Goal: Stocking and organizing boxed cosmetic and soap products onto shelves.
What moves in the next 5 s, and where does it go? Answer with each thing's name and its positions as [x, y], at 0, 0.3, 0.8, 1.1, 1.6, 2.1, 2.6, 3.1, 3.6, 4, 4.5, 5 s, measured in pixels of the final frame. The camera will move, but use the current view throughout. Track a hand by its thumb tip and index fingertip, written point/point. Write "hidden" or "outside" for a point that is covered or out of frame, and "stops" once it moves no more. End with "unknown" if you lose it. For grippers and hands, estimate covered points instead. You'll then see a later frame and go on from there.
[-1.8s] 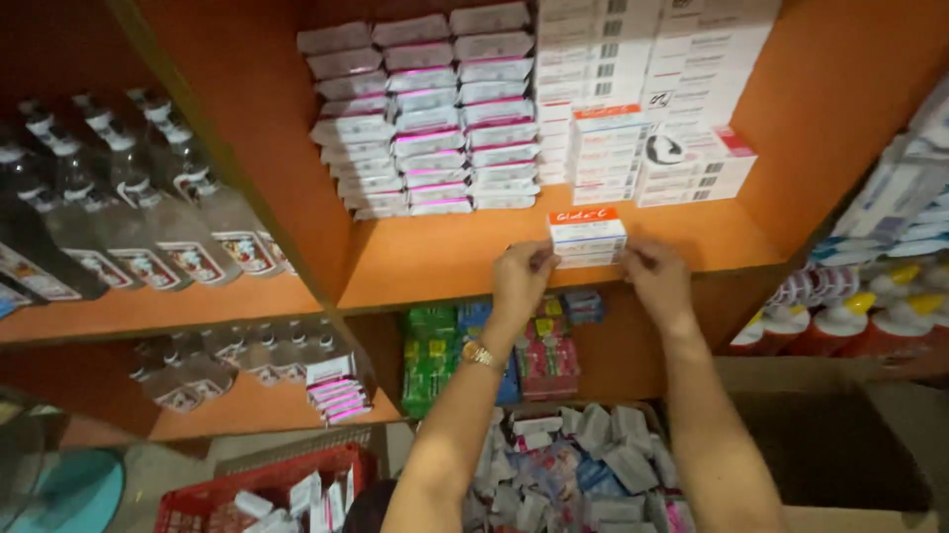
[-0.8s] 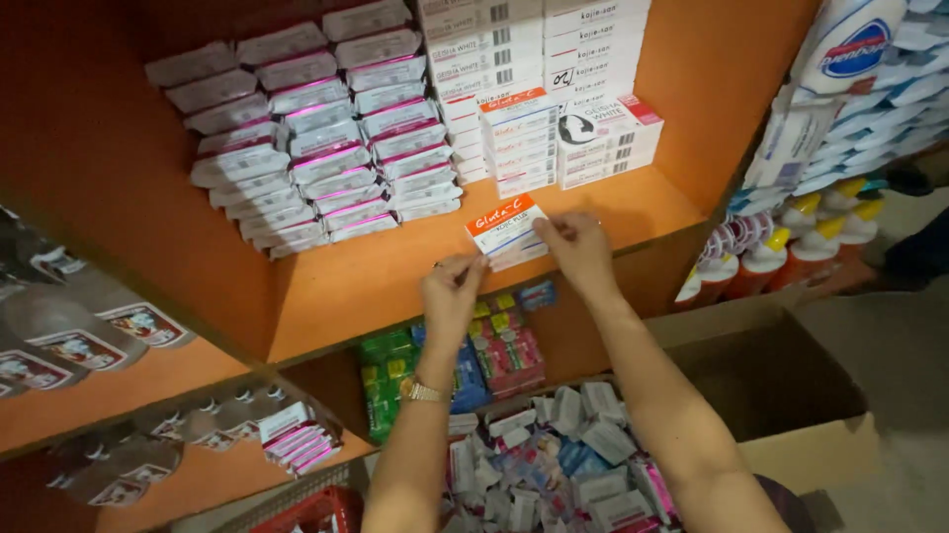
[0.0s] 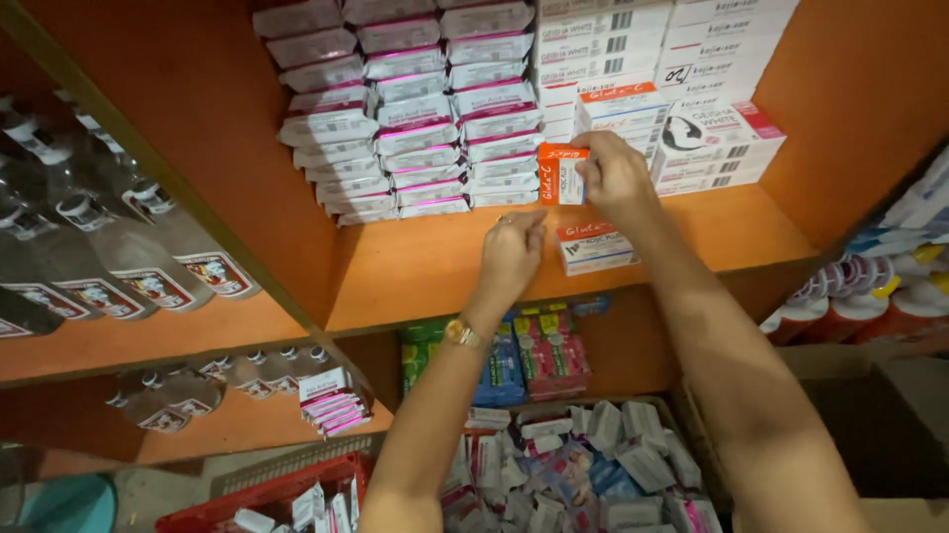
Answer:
orange and white Gluta-C soap box with blue stripe: [562, 175] [565, 172] [557, 159] [558, 151] [567, 142] [578, 130] stops
orange and white Gluta-C soap box with blue stripe and handwritten price: [596, 247] [596, 247] [596, 247] [596, 247] [596, 247] [596, 247] [595, 243] [564, 163] [559, 168] [559, 170] [566, 169] [569, 171]
left hand: [537, 227]/[542, 215] [546, 228]/[549, 201] [563, 216]/[568, 182] [560, 216]/[564, 172] [569, 205]/[561, 206] [562, 207]/[557, 209] [571, 225]/[562, 217] [556, 181]/[548, 162] [552, 195]/[540, 173] [553, 199]/[540, 174] [539, 170]/[546, 140] [554, 187]/[553, 172]
right hand: [585, 162]/[580, 141] [587, 166]/[578, 146] [572, 185]/[575, 142] [574, 155]/[574, 134] [571, 146]/[576, 124] [624, 166]/[623, 153] [596, 285]/[609, 242] [557, 203]/[571, 182] [572, 185]/[578, 185] [560, 198]/[560, 180] [580, 200]/[570, 191] [595, 184]/[591, 177]

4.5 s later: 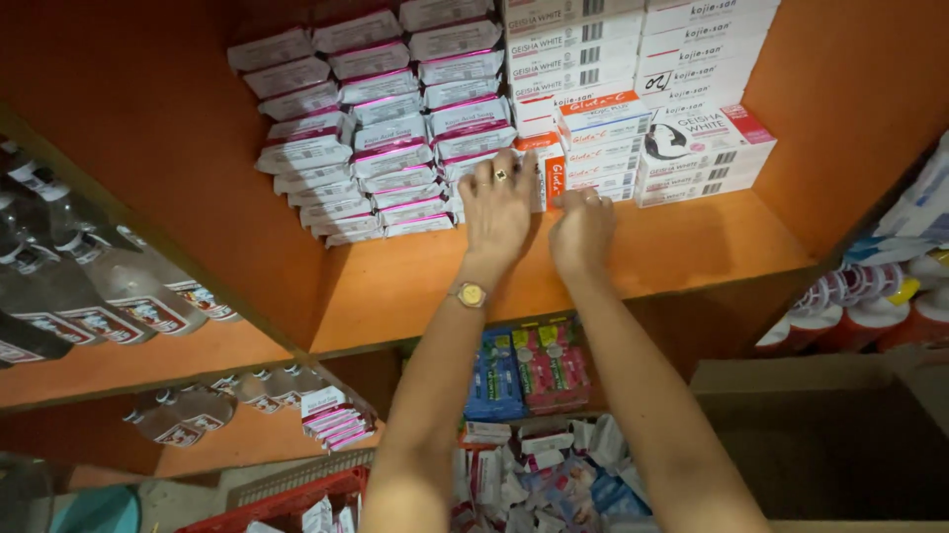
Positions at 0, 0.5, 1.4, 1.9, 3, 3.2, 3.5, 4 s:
orange and white Gluta-C soap box with blue stripe and handwritten price: [550, 182] [555, 182] [542, 198] [530, 165] [547, 171] [546, 165] [548, 166] [544, 159]
left hand: [521, 184]/[527, 154] [537, 201]/[534, 186] [508, 194]/[506, 186] [516, 196]/[497, 176] [521, 182]/[519, 155] [518, 186]/[520, 137] [523, 194]/[523, 155] [546, 184]/[545, 146]
right hand: [568, 212]/[558, 203] [585, 194]/[580, 187] [582, 172]/[564, 172] [546, 192]/[548, 182] [545, 190]/[552, 178] [542, 194]/[546, 171] [552, 194]/[546, 176] [572, 185]/[572, 174]

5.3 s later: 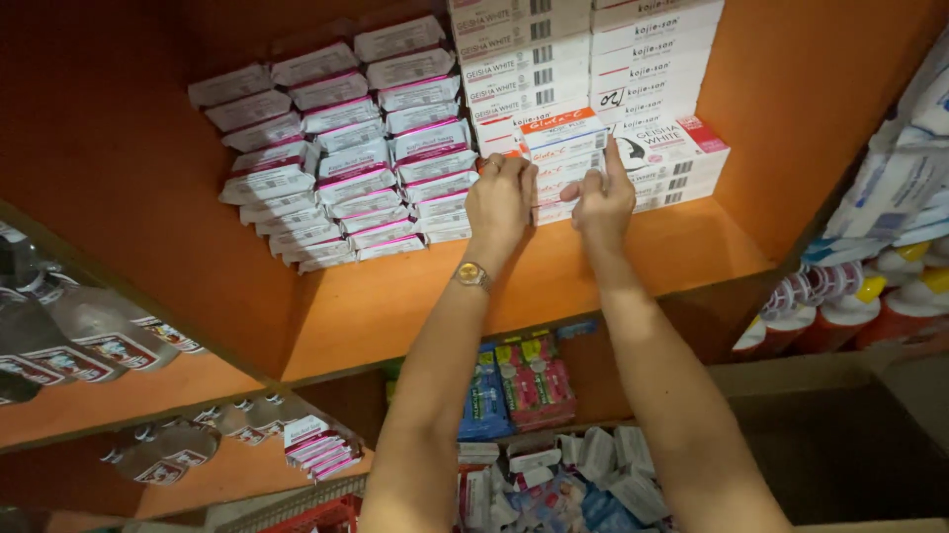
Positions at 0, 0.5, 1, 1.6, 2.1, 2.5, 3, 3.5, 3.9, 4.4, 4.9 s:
orange and white Gluta-C Kojic Plus soap box: hidden hidden hidden [478, 459] [491, 449] [502, 441] [526, 433] [513, 432] [527, 398] [535, 299] [529, 196]
right hand: [594, 171]/[611, 136] [592, 178]/[599, 144] [612, 383]/[606, 392] [525, 521]/[522, 528] [554, 502]/[546, 502] [550, 467]/[543, 460] [559, 472]/[553, 452] [580, 422]/[574, 391] [564, 417]/[559, 393] [559, 321]/[565, 300] [549, 210]/[553, 196]

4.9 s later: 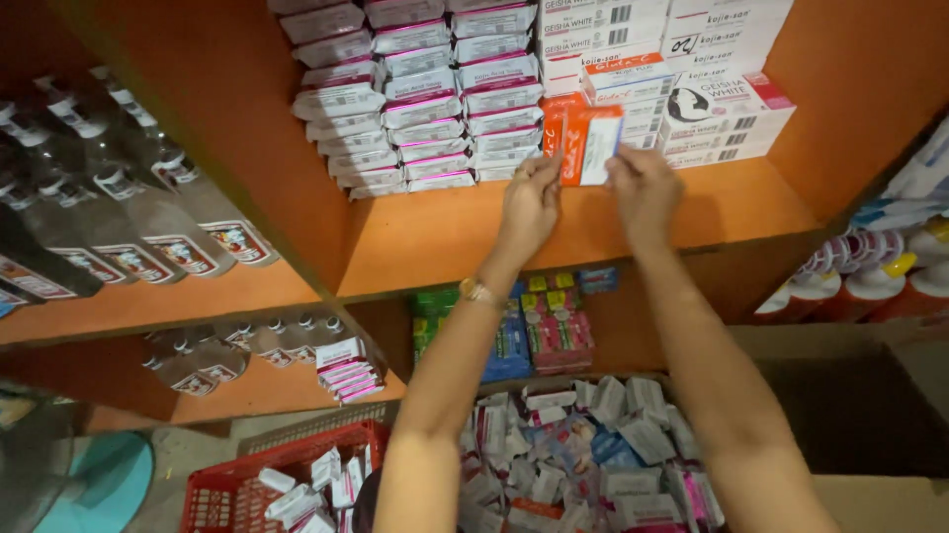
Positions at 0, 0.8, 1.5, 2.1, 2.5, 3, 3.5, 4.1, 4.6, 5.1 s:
orange and white Gluta-C Kojic Plus soap box: [592, 147] [566, 157] [567, 160] [567, 162] [572, 170] [672, 162] [598, 192] [592, 165] [580, 169] [577, 165]
left hand: [547, 184]/[557, 151] [532, 189]/[549, 157] [537, 201]/[541, 157] [539, 193]/[542, 165] [543, 181]/[521, 147] [515, 173]/[492, 140] [579, 207]/[569, 181] [548, 191]/[536, 167] [551, 205]/[547, 167] [552, 208]/[553, 166]
right hand: [610, 163]/[617, 149] [590, 168]/[596, 153] [590, 162]/[595, 157] [593, 169]/[596, 158] [579, 196]/[585, 178] [679, 174]/[672, 159] [614, 207]/[623, 164] [601, 178]/[617, 143] [590, 178]/[611, 143] [597, 167]/[605, 161]

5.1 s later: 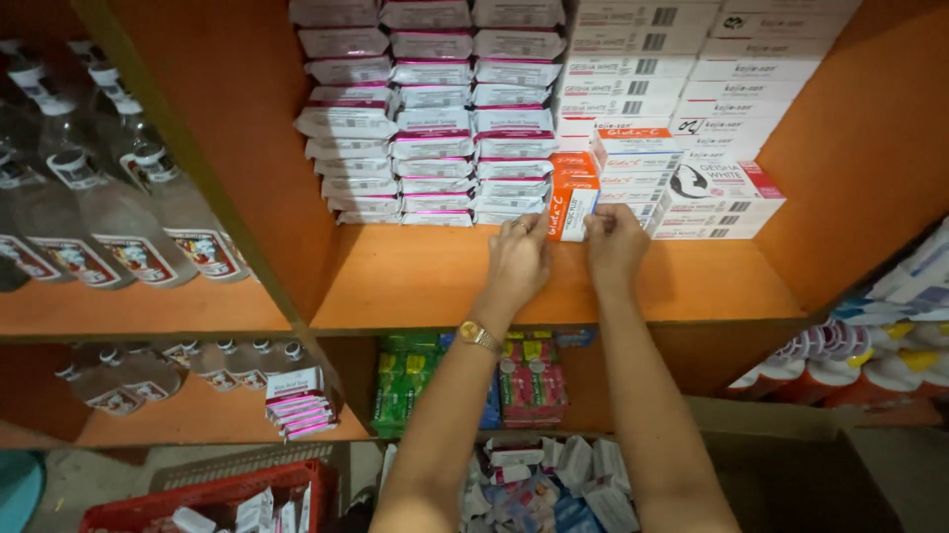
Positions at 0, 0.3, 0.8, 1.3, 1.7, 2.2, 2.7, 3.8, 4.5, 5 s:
orange and white Gluta-C Kojic Plus soap box: [571, 212] [573, 212] [589, 201] hidden hidden hidden hidden hidden hidden hidden
orange and white Gluta-C soap box with pink stripe: hidden hidden hidden outside outside outside [560, 512] [595, 504] [576, 485] [549, 494]
left hand: [543, 249]/[549, 210] [544, 250]/[546, 211] [550, 246]/[549, 209] [515, 366]/[514, 355] outside outside/[526, 526] [536, 530]/[520, 474] outside/[541, 470] [534, 513]/[537, 456] [521, 516]/[521, 471]
right hand: [590, 216]/[597, 211] [588, 218]/[596, 214] [594, 214]/[601, 214] [714, 401]/[721, 405] outside outside outside/[601, 493] [633, 514]/[620, 512] [604, 488]/[596, 494] [580, 500]/[574, 513]

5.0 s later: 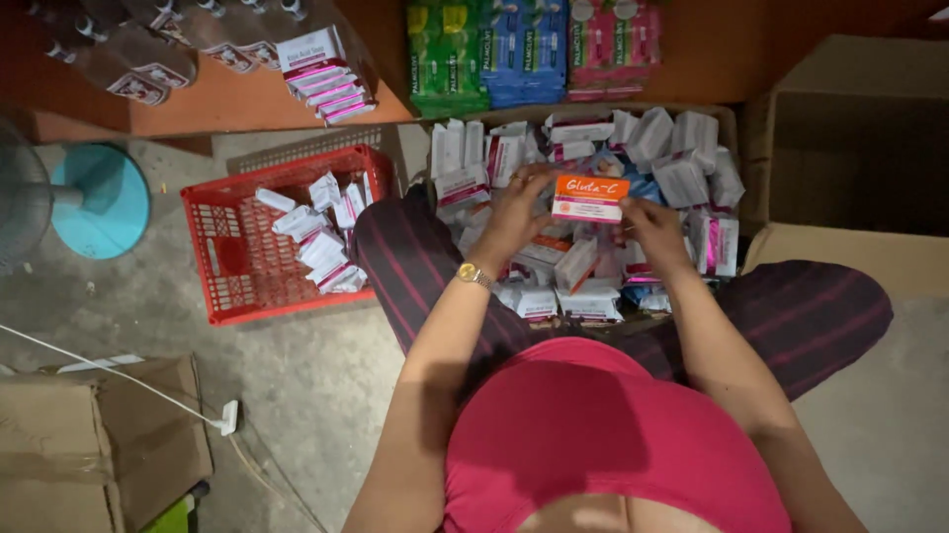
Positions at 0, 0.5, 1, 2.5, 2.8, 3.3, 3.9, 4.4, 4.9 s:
orange and white Gluta-C soap box with pink stripe: [589, 198] [583, 199] [577, 196] outside outside outside outside outside outside
left hand: [553, 218]/[558, 172] [552, 222]/[552, 173] [538, 218]/[539, 173] outside outside outside outside outside outside
right hand: [624, 201]/[614, 214] [623, 198]/[612, 213] [610, 204]/[600, 216] outside outside outside outside outside outside

